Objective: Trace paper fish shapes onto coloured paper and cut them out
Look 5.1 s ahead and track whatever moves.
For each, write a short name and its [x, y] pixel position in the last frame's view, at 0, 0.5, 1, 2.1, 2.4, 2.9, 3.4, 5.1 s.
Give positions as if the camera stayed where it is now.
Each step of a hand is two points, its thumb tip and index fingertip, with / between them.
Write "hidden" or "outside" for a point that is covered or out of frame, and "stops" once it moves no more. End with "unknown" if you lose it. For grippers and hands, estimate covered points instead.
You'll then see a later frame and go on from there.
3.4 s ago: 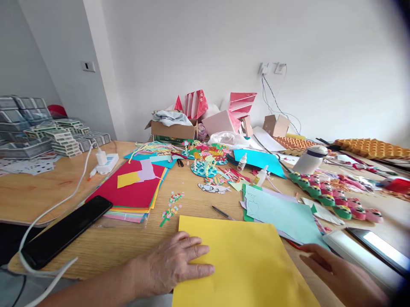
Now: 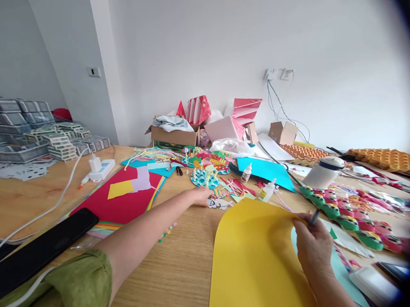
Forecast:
white paper fish with forked tail: [220, 204] [220, 204] [220, 204] [220, 204] [211, 203] [213, 205] [213, 205] [203, 206]
small white paper fish: [211, 200] [208, 192] [191, 194] hidden hidden [183, 192] stops
left hand: [212, 205]/[211, 201] [207, 197]/[207, 194] [195, 194]/[195, 192] [205, 206]/[205, 202] [206, 206]/[209, 202] [224, 209]/[223, 205] [222, 211]/[231, 199] [206, 211]/[210, 210]

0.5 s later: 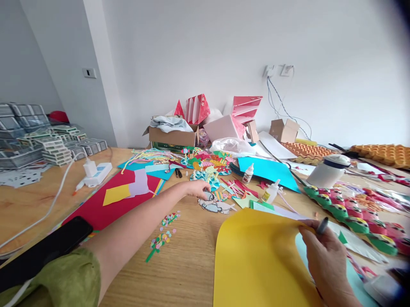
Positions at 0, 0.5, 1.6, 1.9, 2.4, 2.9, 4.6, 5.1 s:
grey pen with black ends: hidden [317, 227] [314, 227] [315, 229] [315, 230] [313, 229] hidden [306, 227]
white paper fish with forked tail: [214, 207] [214, 207] [214, 207] [212, 208] [214, 210] [215, 210] [204, 213] [193, 207]
small white paper fish: [209, 196] [191, 198] hidden hidden [183, 197] stops
left hand: [208, 201]/[208, 198] [195, 197]/[196, 195] [206, 210]/[206, 206] [207, 211]/[210, 206] [226, 214]/[225, 208] [223, 215]/[233, 202] [207, 216]/[211, 214] [202, 207]/[210, 202]

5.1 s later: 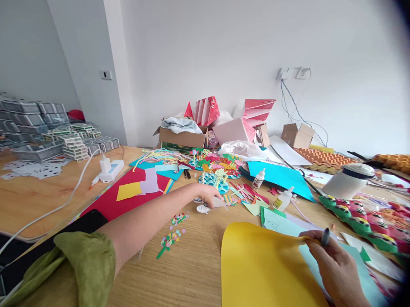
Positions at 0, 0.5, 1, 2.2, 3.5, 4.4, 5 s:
large yellow paper sheet: [267, 272] [266, 270] [265, 271] [234, 263] [234, 277] stops
grey pen with black ends: [325, 239] [319, 238] [313, 238] [259, 204] outside outside outside
white paper fish with forked tail: [204, 208] [199, 199] hidden [219, 270] outside outside outside
left hand: [211, 210]/[219, 205] [202, 198]/[201, 195] unknown
right hand: [305, 240]/[304, 237] [299, 238]/[298, 236] [295, 239]/[294, 236] [251, 205]/[252, 201] outside outside outside

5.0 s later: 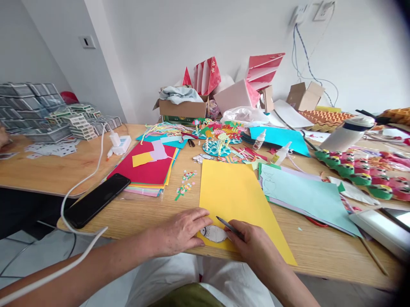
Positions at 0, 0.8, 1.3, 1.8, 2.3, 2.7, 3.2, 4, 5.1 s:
grey pen with black ends: [232, 229] [289, 230] [231, 263] [228, 266] [230, 267] [229, 266] [227, 266] [226, 256] [225, 249]
left hand: [201, 244]/[213, 224] [200, 243]/[211, 234] [200, 242]/[212, 235] [192, 221]/[209, 231] [192, 223]/[209, 234] [197, 233]/[209, 235] [199, 240]/[210, 235] stops
right hand: [229, 230]/[231, 243] [276, 227]/[272, 231] [246, 268]/[219, 238] [245, 262]/[216, 240] [247, 263]/[217, 242] [245, 263]/[217, 242] [245, 263]/[215, 243] [232, 249]/[216, 242] [230, 247]/[216, 240]

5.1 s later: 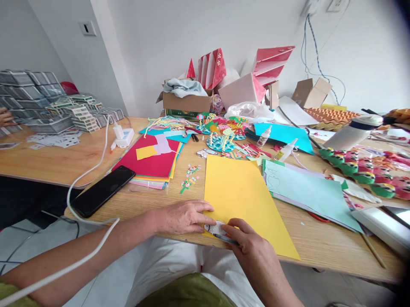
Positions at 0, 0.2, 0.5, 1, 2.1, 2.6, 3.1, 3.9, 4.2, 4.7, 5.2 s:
grey pen with black ends: [229, 240] [229, 240] [230, 240] [244, 225] [244, 250] [244, 248] [247, 249] [237, 219] stops
left hand: [204, 231]/[216, 226] [204, 232]/[215, 226] [204, 229]/[215, 227] [206, 218]/[215, 226] [213, 226]/[214, 228] [234, 276]/[236, 268] [229, 254]/[233, 242] [229, 257]/[230, 242] stops
right hand: [234, 239]/[220, 232] [234, 239]/[221, 232] [235, 238]/[220, 233] [238, 231]/[231, 218] [233, 229]/[227, 230] [233, 227]/[228, 229] [232, 231]/[226, 232] [220, 225]/[219, 226] [218, 224]/[219, 227] stops

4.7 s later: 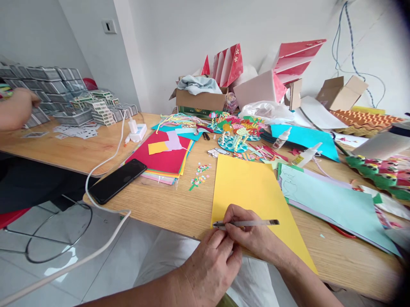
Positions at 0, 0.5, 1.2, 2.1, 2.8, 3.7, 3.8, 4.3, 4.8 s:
grey pen with black ends: [247, 223] [247, 225] [248, 225] [249, 224] [251, 221] [259, 224] stops
right hand: [226, 226]/[228, 229] [226, 226]/[228, 229] [227, 226]/[228, 229] [230, 225]/[230, 228] [233, 223]/[233, 225] [239, 224]/[240, 225] [239, 223]/[240, 226] [241, 224]/[242, 226] [243, 225]/[240, 225]

